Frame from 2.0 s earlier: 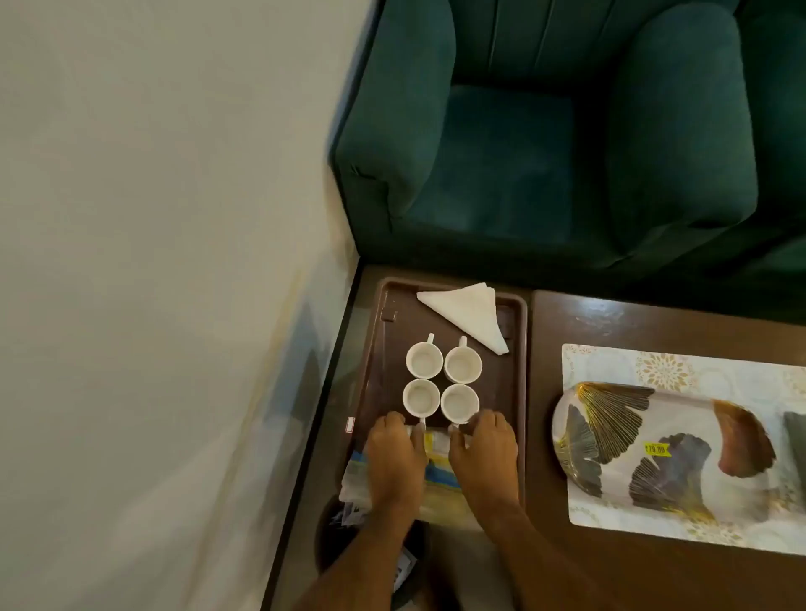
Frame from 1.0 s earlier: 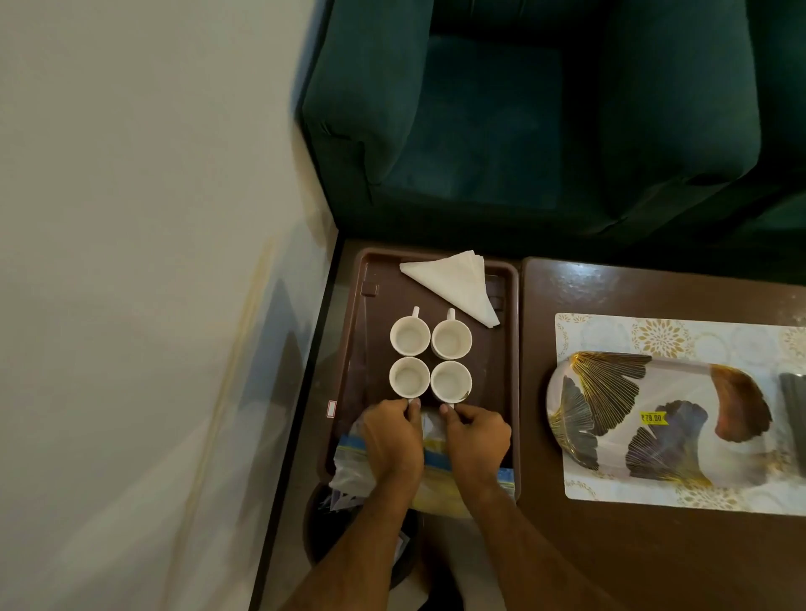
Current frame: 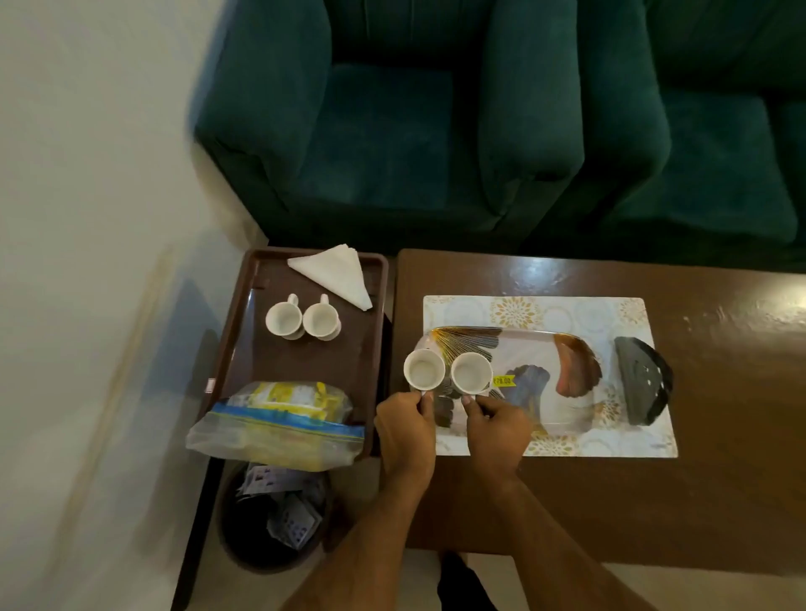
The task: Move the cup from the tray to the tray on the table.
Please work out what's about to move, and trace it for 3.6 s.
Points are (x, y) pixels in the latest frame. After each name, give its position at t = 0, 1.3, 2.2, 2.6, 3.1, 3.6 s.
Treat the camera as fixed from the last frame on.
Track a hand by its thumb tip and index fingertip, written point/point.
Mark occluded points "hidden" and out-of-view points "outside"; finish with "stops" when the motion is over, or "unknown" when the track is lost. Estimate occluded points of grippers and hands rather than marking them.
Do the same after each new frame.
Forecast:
white cup: (424, 369) (491, 397) stops
white cup: (472, 373) (534, 398) stops
left hand: (427, 392)/(426, 409) (499, 416)/(495, 428) (393, 366)/(373, 350) (289, 324)/(279, 307) (283, 298)/(289, 288) (267, 316)/(268, 301)
right hand: (467, 396)/(467, 400) (532, 419)/(530, 423) (439, 350)/(467, 338) (326, 306)/(342, 289) (336, 312)/(322, 298) (347, 314)/(344, 302)

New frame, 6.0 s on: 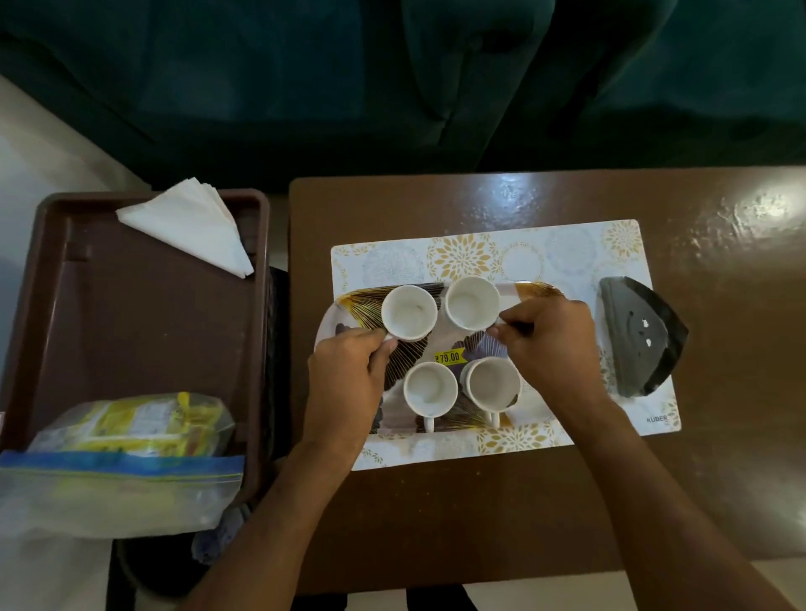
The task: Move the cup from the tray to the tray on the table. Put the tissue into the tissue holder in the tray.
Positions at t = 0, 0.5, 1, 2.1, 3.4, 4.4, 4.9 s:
white cup: (409, 312) (415, 320) (423, 316) (434, 320) (423, 321) stops
white cup: (472, 304) (474, 315) (466, 312) (479, 320) stops
left hand: (390, 337)/(386, 358) (393, 343)/(389, 339) (436, 336)/(403, 297) (440, 346)/(409, 285) (310, 289)/(279, 254) (161, 201)/(158, 175) (165, 202)/(163, 193)
right hand: (494, 325)/(502, 335) (497, 335)/(498, 325) (453, 329)/(484, 300) (476, 346)/(496, 288) (385, 296)/(408, 250) (202, 212)/(220, 196) (196, 210)/(222, 197)

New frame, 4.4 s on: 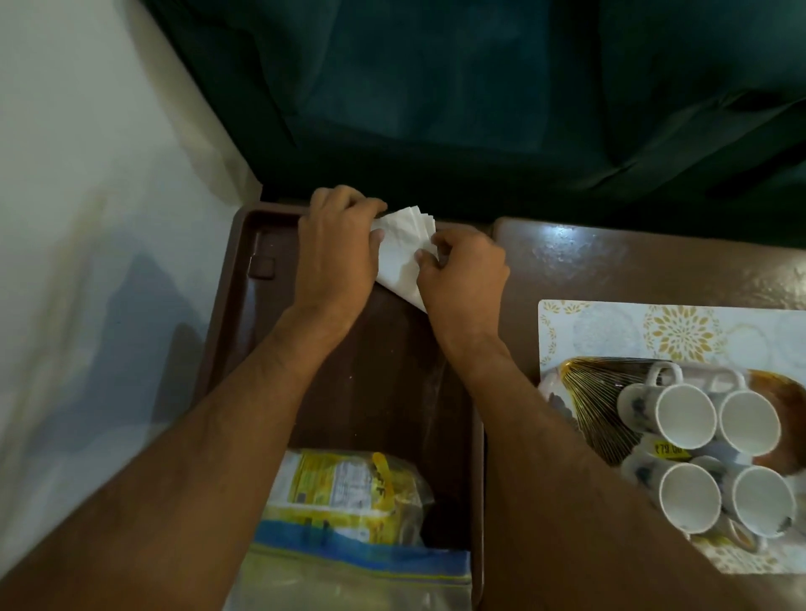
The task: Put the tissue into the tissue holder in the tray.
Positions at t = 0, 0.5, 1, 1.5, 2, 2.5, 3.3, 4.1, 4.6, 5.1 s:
folded white tissues: (403, 252) (398, 254) (401, 264) (389, 273) (406, 268) (547, 300) outside outside outside outside
left hand: (378, 228)/(375, 199) (380, 230)/(376, 218) (381, 243)/(368, 218) (373, 259)/(372, 216) (384, 259)/(379, 237) (511, 290)/(525, 281) (775, 348)/outside outside outside outside
right hand: (423, 247)/(438, 230) (413, 243)/(435, 230) (430, 262)/(432, 261) (415, 266)/(416, 243) (410, 287)/(429, 237) (568, 334)/(583, 292) outside outside outside outside

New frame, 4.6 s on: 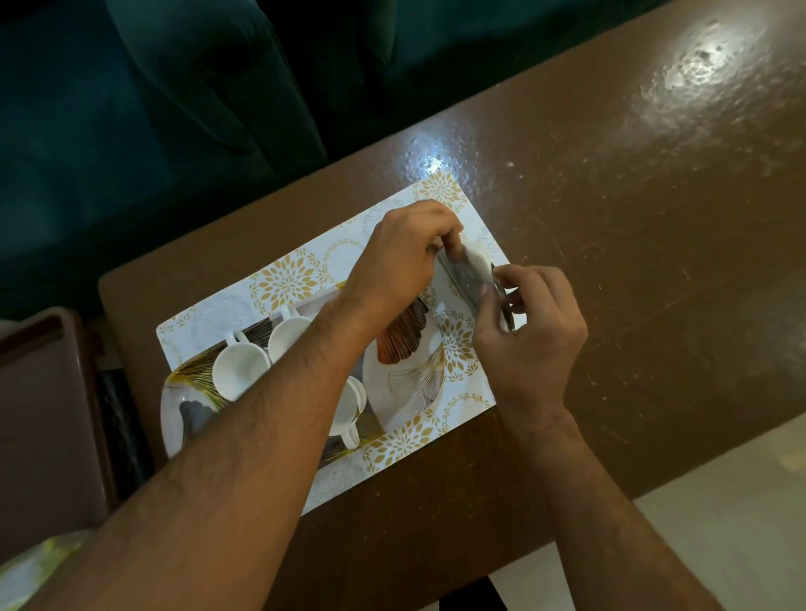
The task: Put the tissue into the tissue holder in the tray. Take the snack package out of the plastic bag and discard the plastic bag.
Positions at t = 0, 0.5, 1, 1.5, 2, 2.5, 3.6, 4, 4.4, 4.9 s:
folded white tissues: (479, 267) (475, 259) (483, 274) (413, 263) (413, 263) hidden hidden hidden hidden hidden
clear zip bag with blue seal: (32, 567) (32, 567) (32, 567) (32, 567) (32, 567) (32, 567) (75, 505) (71, 470) (80, 463) (50, 450)
yellow snack packets: (44, 557) (44, 557) (44, 557) (44, 557) (44, 557) (44, 557) (1, 499) (49, 451) (41, 453) (21, 448)
left hand: (422, 249)/(450, 254) (439, 247)/(468, 221) (440, 262)/(476, 233) (330, 300)/(317, 249) (29, 492)/(4, 432) outside outside outside outside outside
right hand: (496, 285)/(501, 277) (493, 282)/(505, 276) (482, 297)/(502, 270) (374, 289)/(408, 247) (80, 445)/(109, 382) outside/(10, 560) outside/(15, 477) (25, 467)/(51, 433) (23, 467)/(45, 436) (35, 459)/(33, 441)

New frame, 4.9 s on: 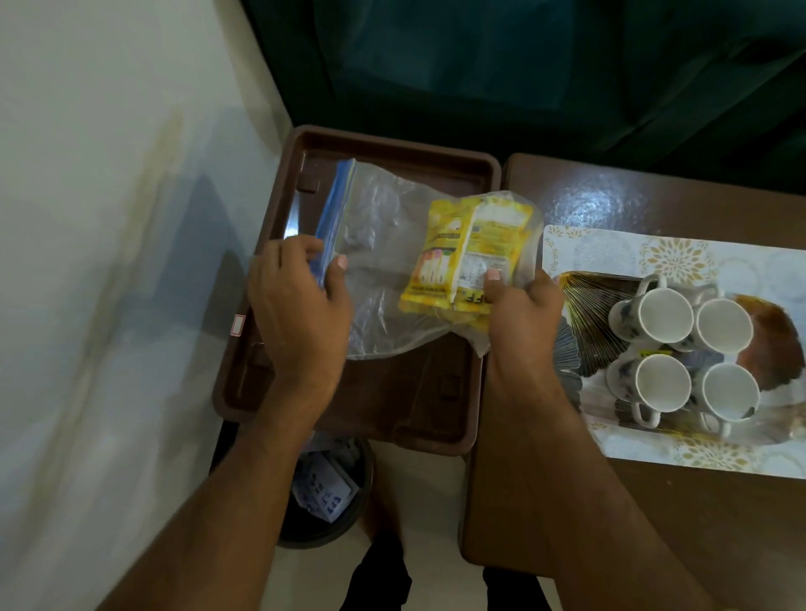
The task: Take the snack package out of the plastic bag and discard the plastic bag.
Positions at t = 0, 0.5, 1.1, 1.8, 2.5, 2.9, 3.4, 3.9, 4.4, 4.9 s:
clear zip bag with blue seal: (416, 265) (381, 249) (371, 258) (371, 263) (380, 267) (374, 274) (400, 259) (383, 270) (385, 248) (402, 243)
yellow snack packets: (466, 256) (437, 265) (416, 271) (391, 273) (383, 251) (379, 263) (396, 254) (380, 290) (389, 272) (409, 247)
left hand: (339, 251)/(320, 247) (425, 317)/(419, 307) (356, 300)/(364, 293) (370, 337)/(342, 266) (341, 259)/(287, 279) (331, 268)/(290, 251) (378, 287)/(332, 249) (331, 277)/(343, 290) (327, 254)/(269, 218) (355, 249)/(318, 204)
right hand: (485, 273)/(494, 258) (439, 274)/(460, 286) (467, 278)/(474, 286) (445, 315)/(457, 286) (464, 265)/(498, 231) (427, 294)/(444, 266) (472, 264)/(481, 261) (410, 292)/(431, 244) (458, 247)/(462, 248) (456, 260)/(478, 223)

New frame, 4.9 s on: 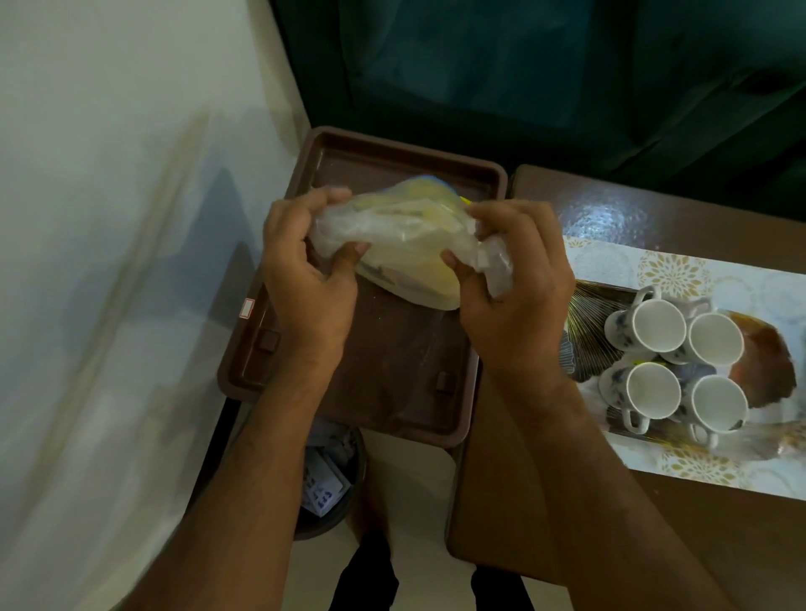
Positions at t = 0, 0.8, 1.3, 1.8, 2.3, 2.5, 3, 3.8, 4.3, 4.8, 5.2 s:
clear zip bag with blue seal: (409, 239) (401, 291) (396, 314) (381, 357) (383, 344) (380, 328) (422, 301) (324, 384) (187, 486) (272, 478) (300, 461)
left hand: (365, 237)/(334, 193) (346, 248)/(298, 217) (324, 286)/(301, 261) (272, 313)/(297, 304) (352, 340)/(338, 298) (355, 333)/(331, 334) (406, 321)/(384, 301) (321, 394)/(320, 361) (192, 501)/(187, 470) (263, 467)/(260, 457) (293, 475)/(285, 444)
right hand: (459, 252)/(481, 218) (452, 263)/(495, 219) (452, 299)/(470, 251) (480, 324)/(448, 315) (425, 348)/(420, 317) (427, 316)/(427, 292) (458, 316)/(440, 267) (360, 394)/(333, 335) (240, 487)/(210, 452) (288, 489)/(273, 461) (311, 475)/(309, 458)

